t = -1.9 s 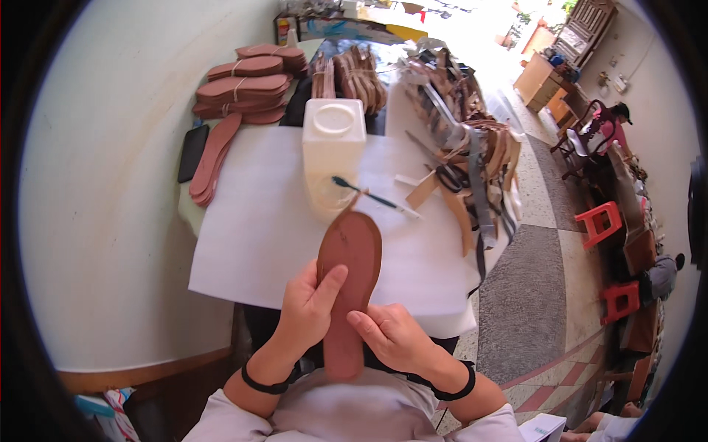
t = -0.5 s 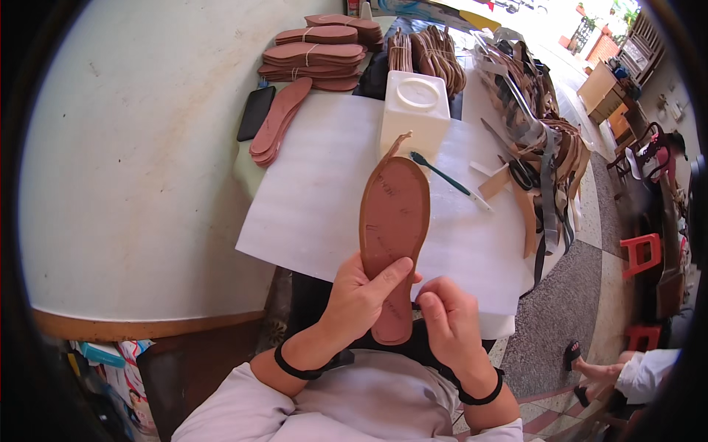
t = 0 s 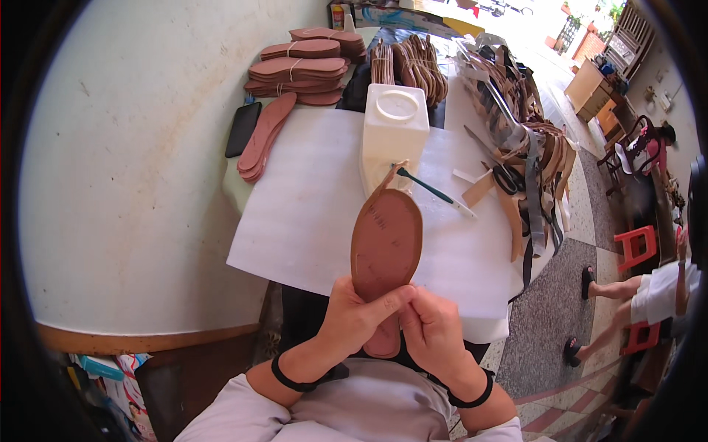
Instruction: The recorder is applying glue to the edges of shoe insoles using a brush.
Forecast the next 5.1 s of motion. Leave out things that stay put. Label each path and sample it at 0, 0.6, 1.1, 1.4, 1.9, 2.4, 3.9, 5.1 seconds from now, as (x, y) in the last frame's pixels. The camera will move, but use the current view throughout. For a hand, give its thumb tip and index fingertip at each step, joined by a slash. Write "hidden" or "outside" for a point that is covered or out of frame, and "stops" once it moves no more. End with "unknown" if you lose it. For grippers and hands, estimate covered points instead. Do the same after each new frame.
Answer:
reddish-brown insole with tan edge trim: (385, 265) (353, 250) (352, 248) (326, 238) (315, 238) (330, 233) (426, 317) (413, 298)
left hand: (403, 293)/(405, 282) (377, 271)/(375, 267) (375, 268)/(375, 266) (349, 244)/(354, 252) (330, 224)/(340, 228) (358, 252)/(369, 258) (404, 355)/(392, 361) (371, 338)/(375, 329)
right hand: (399, 302)/(403, 307) (374, 328)/(387, 335) (373, 318)/(390, 328) (369, 324)/(385, 334) (376, 322)/(375, 327) (364, 329)/(363, 334) (481, 278)/(470, 298) (485, 270)/(468, 278)

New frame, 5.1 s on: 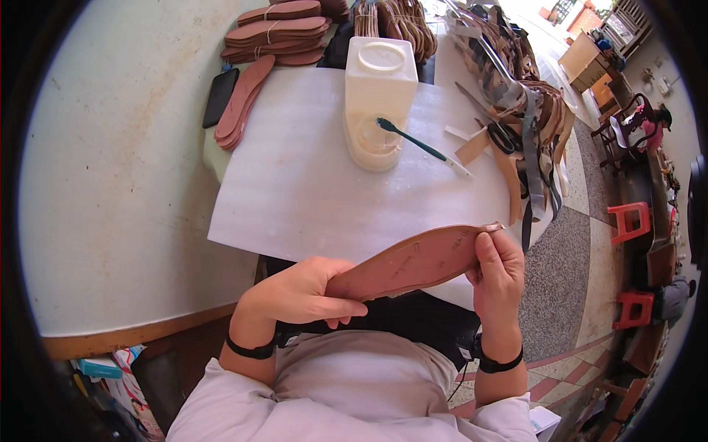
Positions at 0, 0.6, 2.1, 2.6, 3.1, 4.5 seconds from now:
reddish-brown insole with tan edge trim: (407, 265) (435, 234) (320, 126) (489, 39) (450, 86) (438, 88)
left hand: (363, 310)/(367, 300) (407, 289)/(403, 295) (323, 180)/(343, 162) (341, 211)/(343, 207) (216, 168)/(211, 166) (224, 129)/(207, 121)
right hand: (485, 233)/(466, 242) (439, 247)/(411, 269) (363, 253)/(365, 246) (504, 143)/(500, 163) (472, 110)/(465, 124) (465, 178)/(469, 165)

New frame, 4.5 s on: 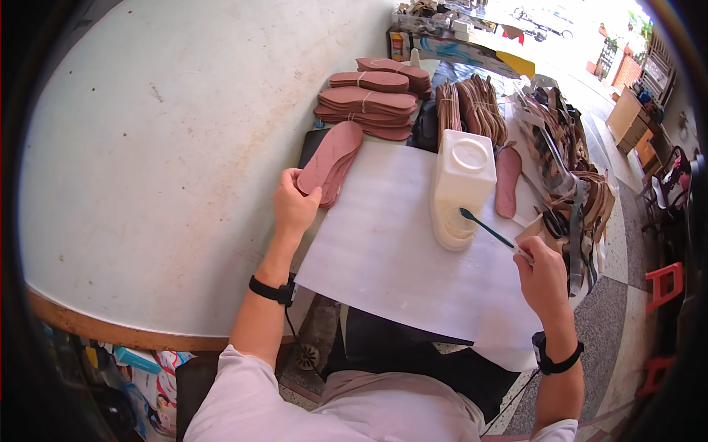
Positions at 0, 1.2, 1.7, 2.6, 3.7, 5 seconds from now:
plain reddish-brown insole: (329, 157) (318, 145) (320, 143) (349, 166) (394, 210) (424, 274)
left hand: (316, 186)/(301, 174) (288, 170)/(307, 157) (287, 172)/(303, 172) (332, 196)/(341, 194) (336, 216)/(335, 181) (410, 310)/(403, 269)
right hand: (519, 259)/(524, 248) (522, 251)/(516, 245) (521, 251)/(516, 248) (509, 268)/(514, 254) (393, 234)/(386, 237) (407, 366)/(419, 330)

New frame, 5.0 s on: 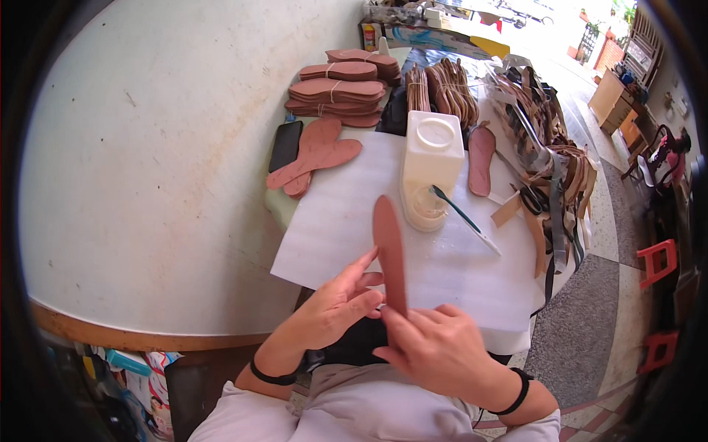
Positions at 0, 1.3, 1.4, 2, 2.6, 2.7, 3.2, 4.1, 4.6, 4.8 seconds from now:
plain reddish-brown insole: (391, 254) (374, 255) (371, 255) (375, 252) (380, 256) (382, 254) (402, 265) (442, 261) stops
teal and white toothbrush: (466, 219) (467, 217) (467, 217) (469, 213) (469, 216) (471, 214) (472, 220) (461, 259) (443, 265) (454, 261)
left hand: (380, 293)/(375, 253) (366, 275)/(376, 266) (363, 273)/(372, 263) (372, 265)/(382, 255) (369, 254)/(376, 246) (369, 253)/(377, 247) (381, 258)/(389, 250) (417, 272)/(424, 266) stops
right hand: (383, 351)/(392, 313) (488, 245)/(492, 234) (488, 245)/(492, 235) (496, 233)/(489, 216) (502, 240)/(495, 224) (503, 241)/(496, 225) (506, 243)/(499, 227) (500, 301)/(497, 279) (480, 305)/(476, 283) (490, 303)/(486, 279)

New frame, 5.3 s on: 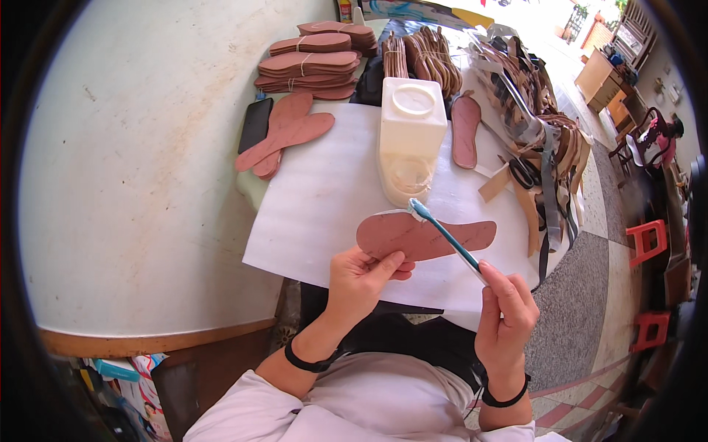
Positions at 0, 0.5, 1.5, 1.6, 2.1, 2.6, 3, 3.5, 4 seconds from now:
plain reddish-brown insole: (423, 238) (422, 238) (418, 234) (417, 232) (410, 224) stops
teal and white toothbrush: (454, 242) (480, 253) (525, 254) (525, 253) (520, 256) (512, 259) (528, 260) (461, 281) (500, 271)
left hand: (398, 254)/(404, 247) (391, 255)/(398, 246) (371, 245)/(381, 240) (369, 244)/(379, 239) (363, 238)/(372, 233) (363, 238)/(371, 233) (368, 240)/(376, 235) (374, 238)/(381, 238) (367, 234)/(376, 238)
right hand: (490, 287)/(485, 263) (511, 294)/(510, 273) (543, 296)/(545, 275) (542, 296)/(545, 275) (532, 303)/(537, 283) (517, 311)/(525, 289) (526, 314)/(536, 293) (485, 325)/(486, 304) (516, 317)/(519, 296)

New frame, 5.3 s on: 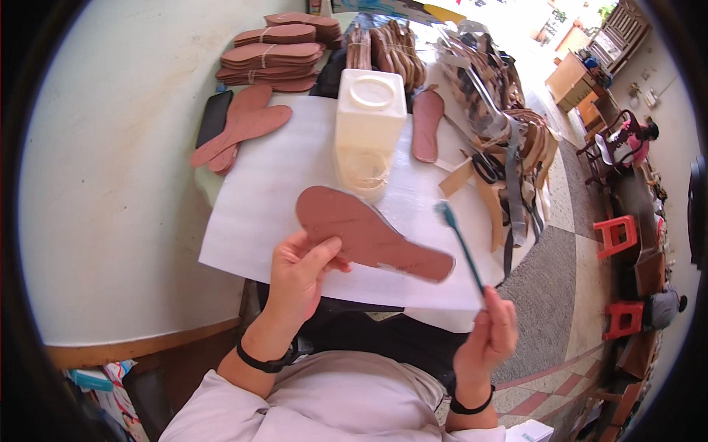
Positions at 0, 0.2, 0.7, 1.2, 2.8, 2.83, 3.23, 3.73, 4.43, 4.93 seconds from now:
plain reddish-brown insole: (370, 238) (347, 233) (346, 201) (388, 210) (383, 261) (383, 261) (382, 263) (381, 254) (372, 242) (369, 228)
teal and white toothbrush: (466, 251) (486, 252) (476, 251) (454, 263) (413, 269) (413, 266) (455, 238) (467, 236) (461, 239) (460, 250)
left hand: (334, 240)/(342, 231) (321, 224)/(329, 215) (332, 227)/(330, 212) (352, 252)/(352, 241) (351, 280)/(351, 277) (351, 281)/(351, 277) (351, 286)/(348, 280) (345, 281)/(341, 274) (341, 270)/(335, 263) (341, 258)/(338, 252)
right hand: (483, 311)/(488, 287) (502, 308)/(504, 285) (494, 307)/(497, 284) (483, 317)/(485, 296) (461, 300)/(454, 283) (461, 298)/(454, 281) (490, 279)/(487, 260) (493, 279)/(492, 261) (482, 287)/(483, 266) (483, 299)/(485, 280)

